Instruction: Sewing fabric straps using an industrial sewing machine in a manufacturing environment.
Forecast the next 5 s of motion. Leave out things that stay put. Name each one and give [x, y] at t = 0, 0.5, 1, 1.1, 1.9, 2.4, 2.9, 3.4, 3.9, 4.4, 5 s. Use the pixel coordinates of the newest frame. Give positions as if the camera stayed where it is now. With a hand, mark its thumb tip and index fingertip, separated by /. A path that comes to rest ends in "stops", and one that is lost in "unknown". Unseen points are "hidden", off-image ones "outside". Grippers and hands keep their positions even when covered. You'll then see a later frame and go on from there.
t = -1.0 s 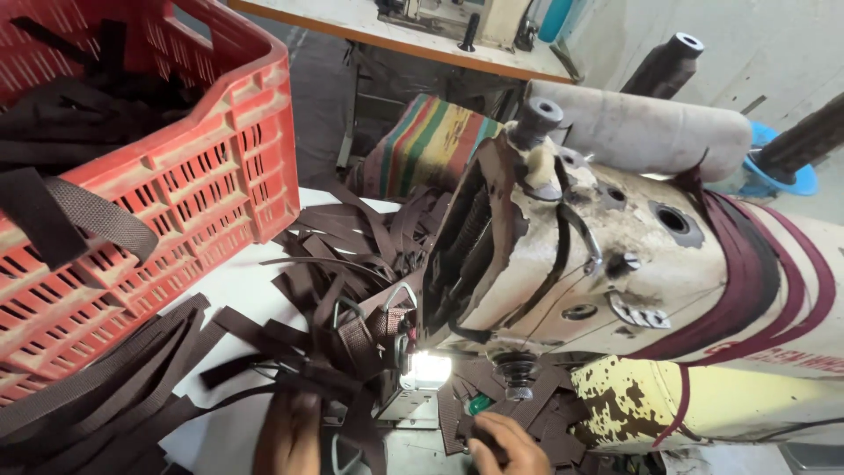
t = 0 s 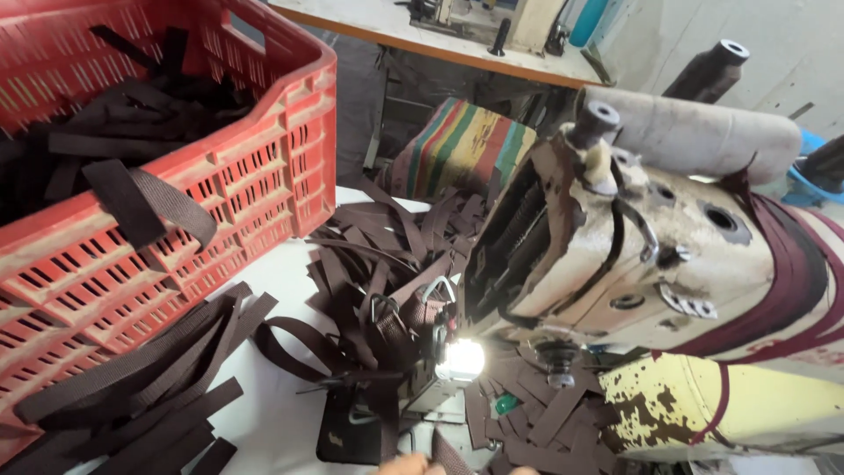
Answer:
brown webbing strap: hidden [372, 420] [415, 442] [417, 444] [434, 454] [441, 451] [434, 455] [415, 438] [430, 441] [439, 400] [436, 388]
metal strap ring: hidden [411, 438] hidden hidden hidden hidden hidden [417, 466] hidden hidden hidden

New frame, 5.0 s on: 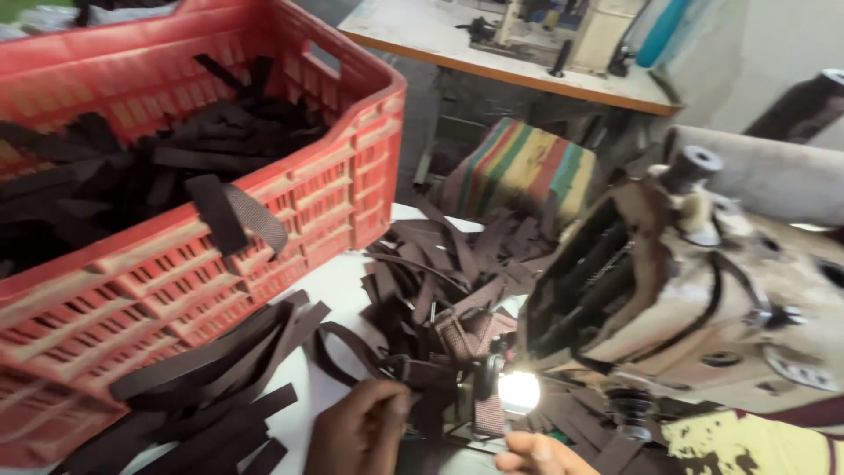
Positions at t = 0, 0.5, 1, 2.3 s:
short brown webbing strip: hidden [273, 397] [472, 436] [488, 416]
left hand: [399, 407]/[403, 400] [274, 403]/[277, 393] [461, 452]/[452, 409] [483, 424]/[473, 435]

